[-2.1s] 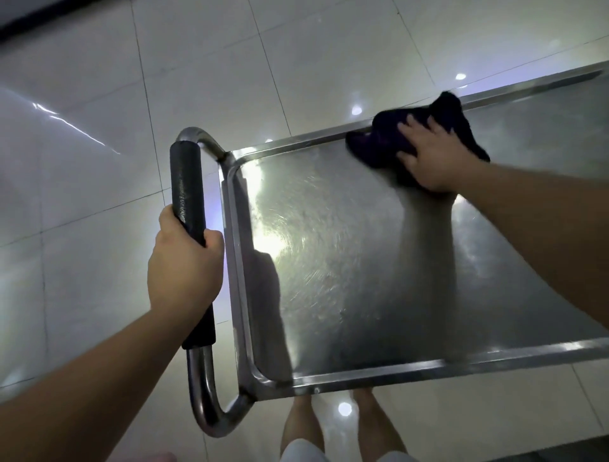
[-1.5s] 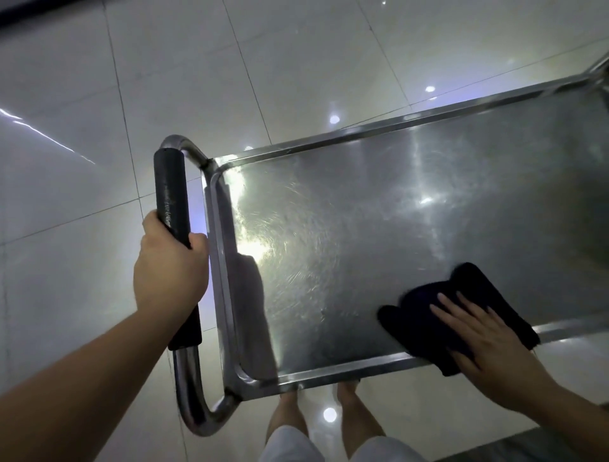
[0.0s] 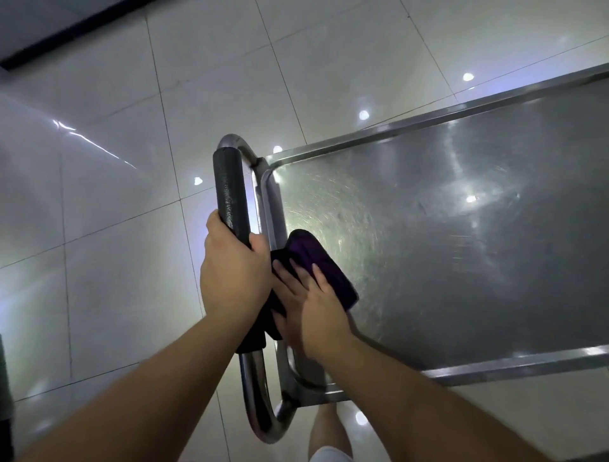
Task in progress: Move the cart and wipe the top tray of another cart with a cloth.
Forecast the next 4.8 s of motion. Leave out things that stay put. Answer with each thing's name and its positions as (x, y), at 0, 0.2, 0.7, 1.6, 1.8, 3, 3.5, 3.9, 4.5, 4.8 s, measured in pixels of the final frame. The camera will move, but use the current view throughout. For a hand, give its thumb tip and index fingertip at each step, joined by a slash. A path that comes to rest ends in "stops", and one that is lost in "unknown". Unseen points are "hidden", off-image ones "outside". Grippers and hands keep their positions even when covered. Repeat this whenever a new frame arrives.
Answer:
dark purple cloth: (306, 271) (364, 241) (373, 192) (379, 151) (288, 175) (355, 345) (532, 285) (533, 284) (544, 307) (564, 311)
left hand: (250, 232)/(221, 213) (254, 233)/(223, 212) (253, 231)/(220, 209) (252, 233)/(221, 210) (252, 232)/(222, 206) (248, 236)/(223, 216) (248, 234)/(214, 202) (257, 239)/(261, 201) (453, 297)/(437, 273) (483, 252)/(458, 226)
right hand: (275, 309)/(267, 271) (352, 265)/(348, 231) (348, 203)/(367, 174) (357, 161)/(378, 132) (261, 200)/(264, 168) (357, 383)/(340, 340) (506, 294)/(523, 259) (504, 297)/(522, 260) (533, 341)/(518, 294) (552, 345)/(535, 299)

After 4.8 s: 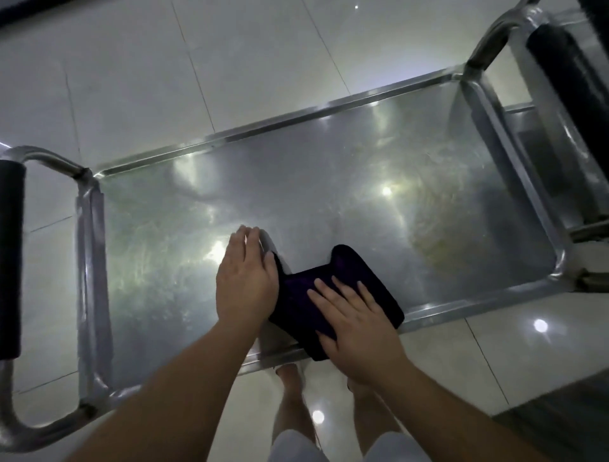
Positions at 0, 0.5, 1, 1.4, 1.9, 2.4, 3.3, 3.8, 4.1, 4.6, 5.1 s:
dark purple cloth: (333, 300) (520, 228) (317, 231) (473, 149) (304, 155) (362, 116) (482, 173) (483, 173) (432, 141) (418, 217) (350, 178)
right hand: (319, 331)/(314, 291) (502, 236)/(517, 210) (308, 258)/(299, 226) (445, 155)/(466, 136) (300, 178)/(289, 151) (341, 128)/(354, 99) (467, 186)/(475, 159) (466, 180)/(473, 155) (415, 157)/(420, 131) (404, 238)/(401, 205) (339, 203)/(336, 173)

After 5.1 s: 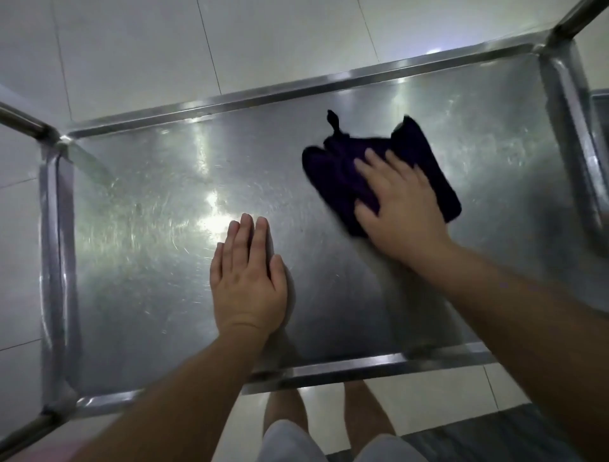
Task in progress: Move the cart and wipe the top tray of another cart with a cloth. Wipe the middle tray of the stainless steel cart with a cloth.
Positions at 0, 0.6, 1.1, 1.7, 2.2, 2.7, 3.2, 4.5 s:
dark purple cloth: (379, 173) (384, 137) (355, 339) (340, 411) outside outside outside (209, 370)
left hand: (270, 256)/(254, 219) (271, 255)/(255, 218) (270, 255)/(255, 219) (255, 281)/(244, 241) (165, 398)/(173, 345) outside outside (150, 376)/(138, 361)
right hand: (360, 205)/(361, 164) (359, 157)/(368, 122) (334, 385)/(331, 338) (344, 410)/(354, 420) outside outside outside (212, 374)/(219, 367)

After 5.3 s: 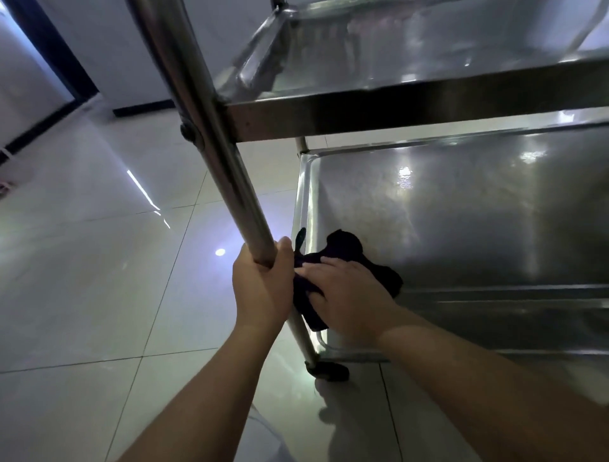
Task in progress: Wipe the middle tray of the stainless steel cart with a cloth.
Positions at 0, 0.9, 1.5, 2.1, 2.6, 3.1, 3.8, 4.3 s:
dark purple cloth: (341, 270) (491, 218) (340, 262) (427, 254) (497, 246) (492, 211) (447, 260) (530, 254)
left hand: (283, 242)/(279, 261) (285, 244)/(273, 261) (283, 245)/(277, 260) (280, 249)/(272, 263) (282, 251)/(275, 260) (282, 254)/(279, 263) (284, 253)/(281, 260) (298, 295)/(283, 294)
right hand: (312, 289)/(293, 268) (464, 217)/(466, 205) (307, 279)/(298, 260) (398, 267)/(396, 243) (480, 247)/(473, 227) (470, 216)/(464, 199) (429, 270)/(416, 245) (507, 258)/(498, 233)

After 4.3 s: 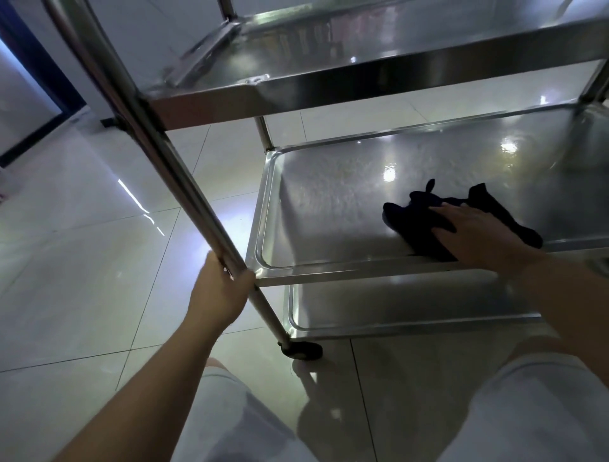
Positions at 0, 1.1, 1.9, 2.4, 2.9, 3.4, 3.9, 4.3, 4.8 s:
dark purple cloth: (452, 224) (484, 217) outside (560, 166) outside (538, 219) outside (486, 235) (492, 238)
left hand: (249, 268)/(237, 268) (429, 219)/(414, 205) (438, 226)/(416, 207) (441, 226)/(416, 207) (441, 227)/(417, 209) (436, 227)/(414, 208) (435, 227)/(416, 212) (428, 226)/(412, 208) (423, 222)/(411, 207)
right hand: (433, 228)/(428, 208) (464, 221)/(458, 200) (596, 182)/(600, 170) (542, 170)/(533, 157) outside (520, 222)/(510, 211) outside (462, 242)/(461, 244) (476, 244)/(488, 252)

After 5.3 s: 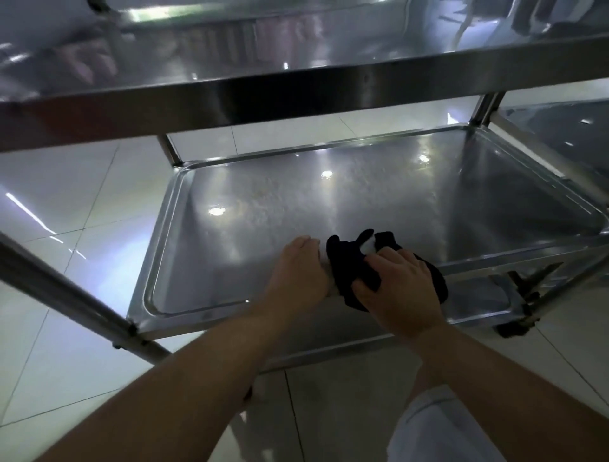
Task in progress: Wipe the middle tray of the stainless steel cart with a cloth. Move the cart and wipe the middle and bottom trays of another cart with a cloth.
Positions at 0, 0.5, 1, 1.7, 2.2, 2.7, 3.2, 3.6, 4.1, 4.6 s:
dark purple cloth: (379, 270) (316, 283) (305, 287) (311, 384) hidden hidden hidden hidden outside outside
left hand: (316, 264)/(312, 244) (258, 285)/(259, 258) (257, 288)/(257, 259) (135, 363)/(148, 330) unknown
right hand: (357, 277)/(371, 283) (295, 297)/(305, 295) (288, 292)/(313, 300) (300, 358)/(338, 392) unknown

